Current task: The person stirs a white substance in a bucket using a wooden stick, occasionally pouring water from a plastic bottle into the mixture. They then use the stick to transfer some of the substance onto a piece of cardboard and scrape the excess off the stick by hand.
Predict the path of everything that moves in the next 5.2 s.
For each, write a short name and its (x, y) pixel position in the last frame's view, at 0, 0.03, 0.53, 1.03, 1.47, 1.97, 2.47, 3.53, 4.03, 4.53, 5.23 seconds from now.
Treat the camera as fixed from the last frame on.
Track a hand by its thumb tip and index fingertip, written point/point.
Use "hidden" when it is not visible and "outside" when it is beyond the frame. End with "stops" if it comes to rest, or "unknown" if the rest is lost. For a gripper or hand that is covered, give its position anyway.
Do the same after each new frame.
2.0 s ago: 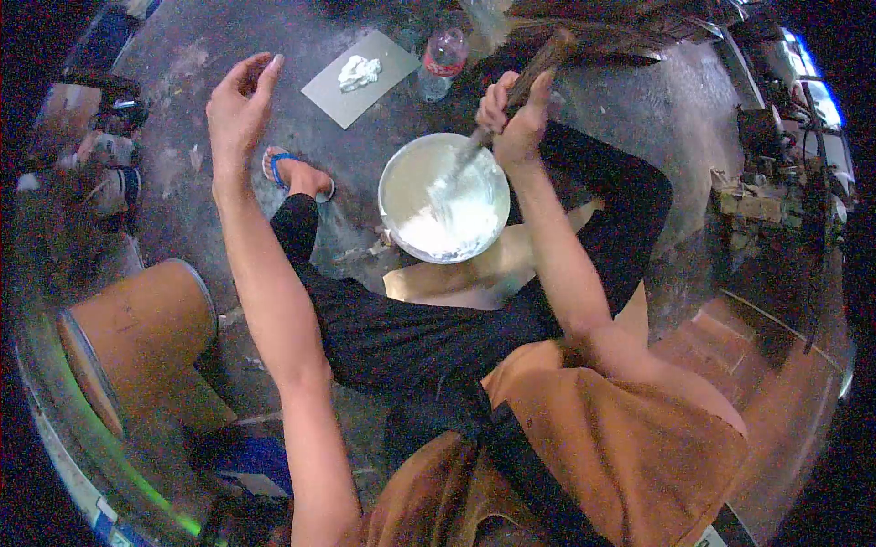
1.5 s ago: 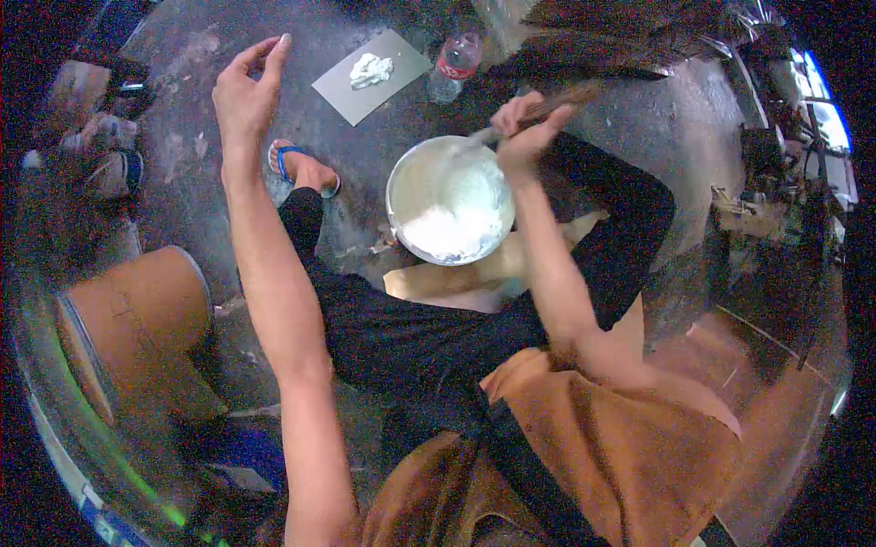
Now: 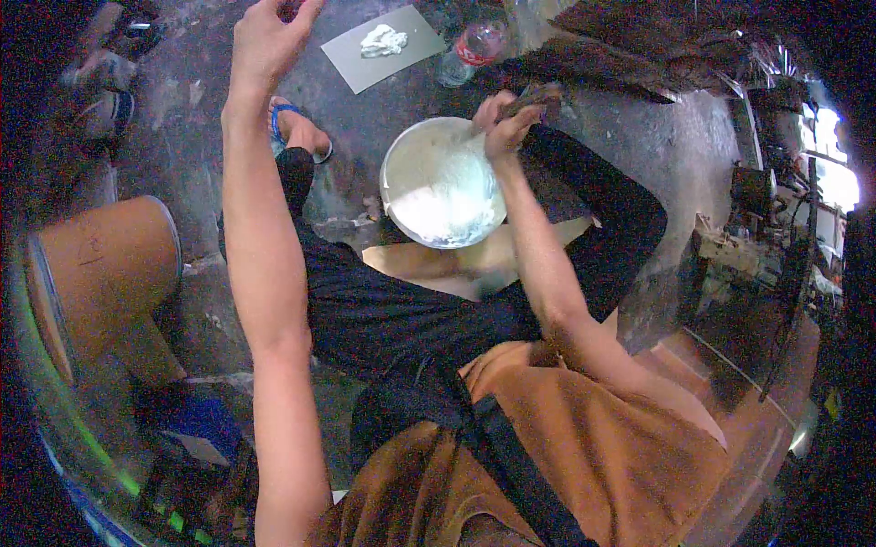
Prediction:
wooden stirring stick: (501, 119) (497, 122) (492, 125) (476, 137) (486, 142) (472, 148) (495, 158) (513, 136) (507, 128) (514, 130) (492, 155)
left hand: outside outside outside outside outside outside outside outside outside outside outside/(288, 3)
right hand: (550, 100)/(503, 113) (533, 109)/(492, 122) (519, 97)/(489, 115) (488, 114)/(484, 114) (502, 115)/(481, 127) (461, 136)/(463, 149) (531, 139)/(488, 149) (609, 104)/(537, 119) (601, 102)/(538, 110) (552, 123)/(513, 123) (556, 108)/(512, 131)

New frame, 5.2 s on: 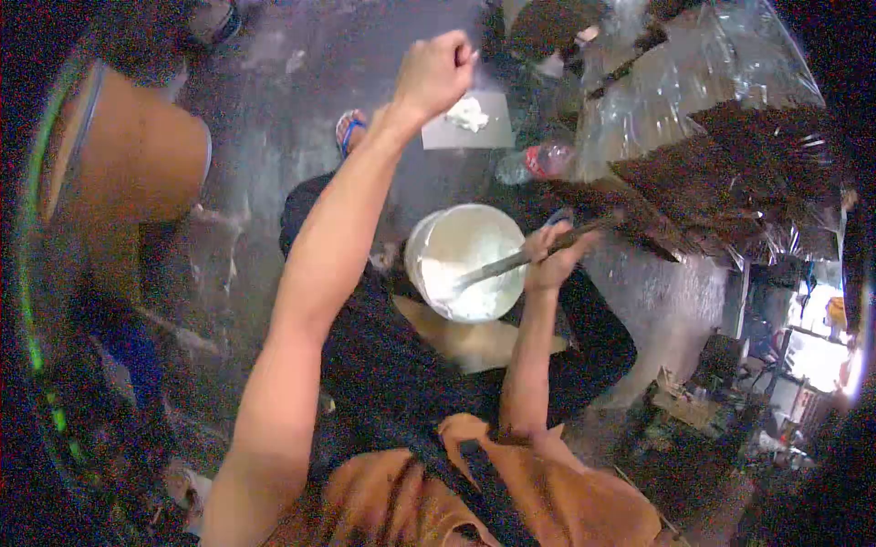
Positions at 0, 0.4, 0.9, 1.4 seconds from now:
wooden stirring stick: (531, 254) (528, 249) (541, 243) (552, 237)
left hand: (478, 53)/(456, 57) (471, 54)/(461, 52) (477, 60)/(467, 49) (485, 63)/(475, 52)
right hand: (593, 237)/(553, 242) (599, 215)/(555, 230) (624, 217)/(576, 225) (631, 208)/(587, 213)

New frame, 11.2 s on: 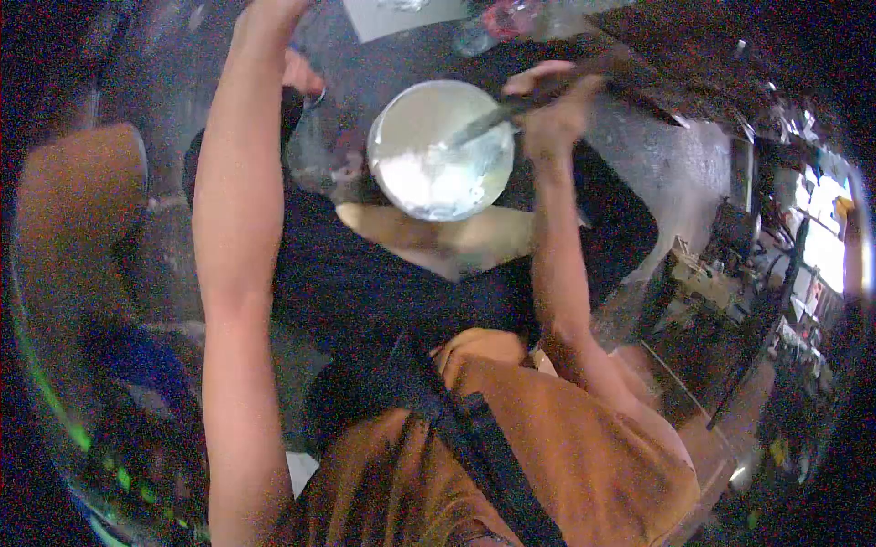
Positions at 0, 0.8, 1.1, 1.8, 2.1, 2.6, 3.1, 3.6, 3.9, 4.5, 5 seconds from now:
wooden stirring stick: (520, 107) (521, 120) (558, 126) (593, 108) (544, 106) (554, 112) (588, 100) (584, 102) (558, 107) (547, 105) (525, 106)
left hand: outside (529, 120)/(519, 96) (559, 122)/(547, 106) (568, 98)/(561, 93) (533, 99)/(524, 94) (564, 97)/(550, 92) (587, 97)/(577, 88) (591, 92)/(577, 85) (580, 97)/(569, 90) (563, 100)/(555, 88) (528, 99)/(518, 91)
right hand: (602, 81)/(536, 73) (556, 95)/(542, 89) (629, 111)/(584, 109) (659, 89)/(614, 88) (598, 67)/(568, 74) (603, 70)/(571, 73) (631, 69)/(617, 73) (626, 74)/(618, 76) (585, 59)/(578, 60) (575, 69)/(554, 74) (567, 68)/(560, 68)

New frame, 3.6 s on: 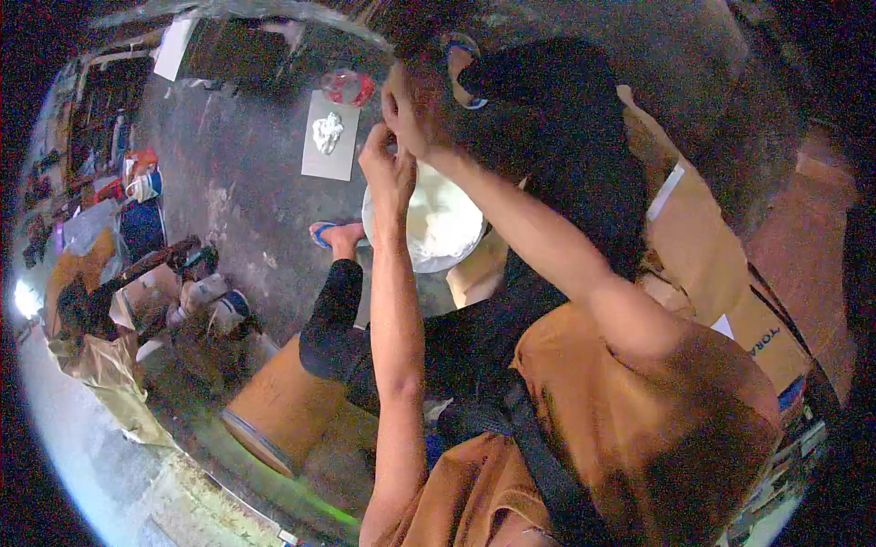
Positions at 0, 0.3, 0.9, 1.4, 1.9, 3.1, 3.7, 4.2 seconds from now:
wooden stirring stick: (409, 148) (416, 161) (415, 163) (419, 167) (425, 172) (422, 169) (411, 168) (401, 162)
left hand: (406, 126)/(402, 127) (409, 138)/(407, 134) (414, 148)/(405, 142) (418, 154)/(411, 154) (420, 154)/(415, 151) (419, 157)/(412, 163) (405, 149)/(402, 147) (401, 144)/(394, 140)
right hand: (381, 91)/(387, 95) (376, 105)/(380, 107) (388, 116)/(394, 130) (390, 116)/(394, 114) (391, 114)/(396, 129) (400, 114)/(405, 132) (376, 96)/(374, 121) (367, 95)/(379, 127)

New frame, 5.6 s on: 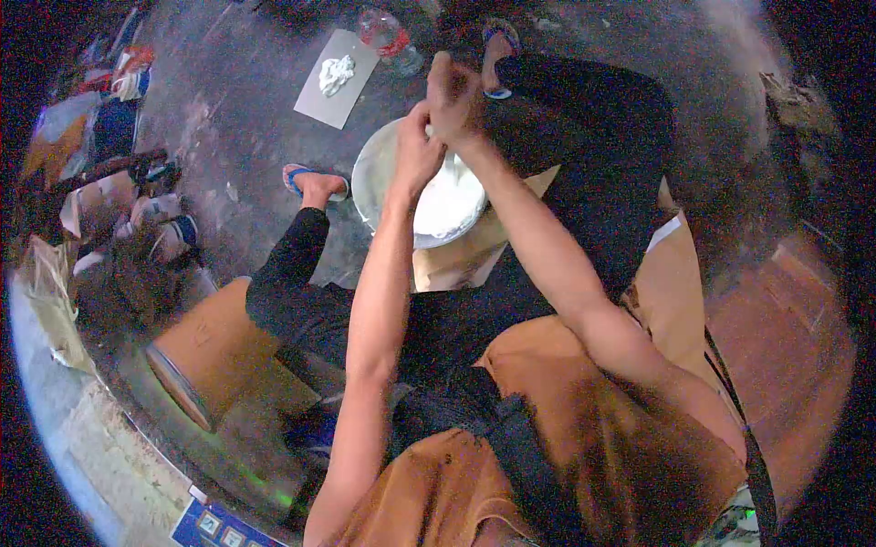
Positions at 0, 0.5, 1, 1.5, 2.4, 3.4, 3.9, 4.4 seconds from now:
wooden stirring stick: (439, 131) (452, 117) (443, 125) (442, 124) (432, 116) (425, 108) (425, 109) (430, 113)
left hand: (449, 117)/(445, 106) (455, 94)/(450, 83) (443, 97)/(442, 94) (442, 97)/(440, 94) (433, 85)/(429, 84) (426, 82)/(425, 81) (429, 74)/(428, 82) (426, 86)/(426, 92)
right hand: (437, 55)/(431, 91) (454, 20)/(451, 66) (442, 19)/(430, 69) (429, 25)/(429, 38) (424, 4)/(427, 23) (420, 16)/outside outside/(422, 43) outside/(416, 35)

